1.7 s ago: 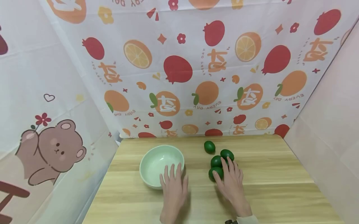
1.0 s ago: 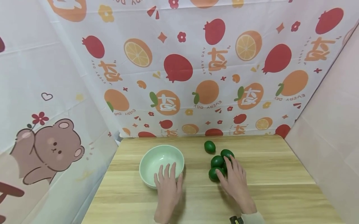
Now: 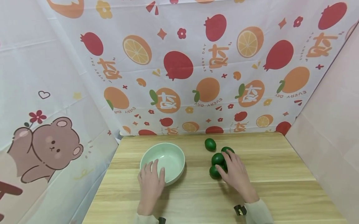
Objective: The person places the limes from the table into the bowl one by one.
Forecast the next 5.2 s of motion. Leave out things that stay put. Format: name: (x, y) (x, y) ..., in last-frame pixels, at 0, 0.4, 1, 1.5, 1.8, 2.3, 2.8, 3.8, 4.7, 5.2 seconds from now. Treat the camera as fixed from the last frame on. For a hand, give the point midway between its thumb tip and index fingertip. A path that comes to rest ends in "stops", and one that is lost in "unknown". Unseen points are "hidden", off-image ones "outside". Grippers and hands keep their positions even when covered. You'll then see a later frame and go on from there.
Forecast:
green lime: (216, 172) (216, 172) (216, 172) (216, 172) (215, 172) (215, 174) (214, 174) (215, 170) (217, 157) (213, 152)
left hand: (150, 165) (143, 162) (135, 163) (131, 165) (131, 166) (132, 166) stops
right hand: (210, 160) (209, 160) (205, 165) (204, 170) (204, 172) (204, 174) (204, 174) (204, 170) (207, 157) (203, 152)

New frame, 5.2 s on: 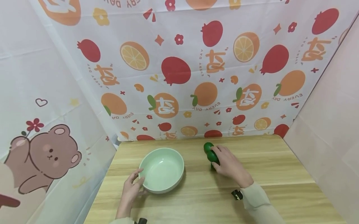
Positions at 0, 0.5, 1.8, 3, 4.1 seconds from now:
green lime: (213, 156) (202, 153) (180, 155) (168, 166) (165, 174)
right hand: (202, 156) (192, 154) (169, 156) (157, 166) (153, 174)

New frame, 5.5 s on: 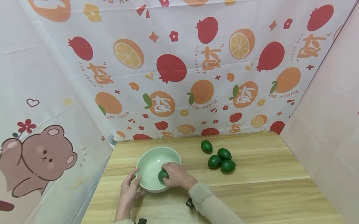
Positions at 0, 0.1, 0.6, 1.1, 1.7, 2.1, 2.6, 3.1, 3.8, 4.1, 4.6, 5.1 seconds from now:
right hand: (153, 175) (153, 176) (152, 173) (156, 160) (175, 145) (189, 141) (205, 139) (216, 144) (219, 153) (219, 158) (217, 162) (217, 163)

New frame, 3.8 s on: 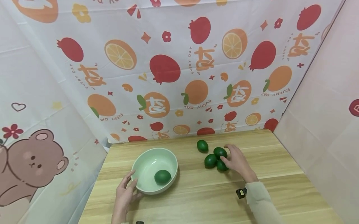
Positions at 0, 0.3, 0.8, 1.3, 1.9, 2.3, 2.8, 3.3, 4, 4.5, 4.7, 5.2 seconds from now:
right hand: (213, 152) (213, 157) (212, 161) (212, 162) (211, 162) (212, 163) (212, 163) (212, 165) (212, 170) (210, 170) (211, 169) (211, 162)

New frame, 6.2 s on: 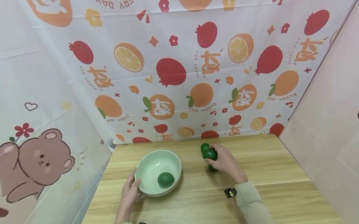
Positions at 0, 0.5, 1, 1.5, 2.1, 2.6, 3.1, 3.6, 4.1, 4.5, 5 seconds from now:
green lime: (210, 155) (198, 155) (189, 160) (178, 162) (170, 168) (162, 175) (159, 180) stops
right hand: (198, 154) (186, 156) (176, 159) (165, 162) (158, 168) (150, 174) (146, 180) stops

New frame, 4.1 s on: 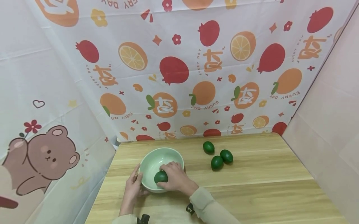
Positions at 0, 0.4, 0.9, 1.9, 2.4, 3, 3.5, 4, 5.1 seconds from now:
right hand: (148, 178) (149, 178) (150, 179) (151, 178) (153, 179) (153, 178) (153, 172) (157, 164) (179, 147)

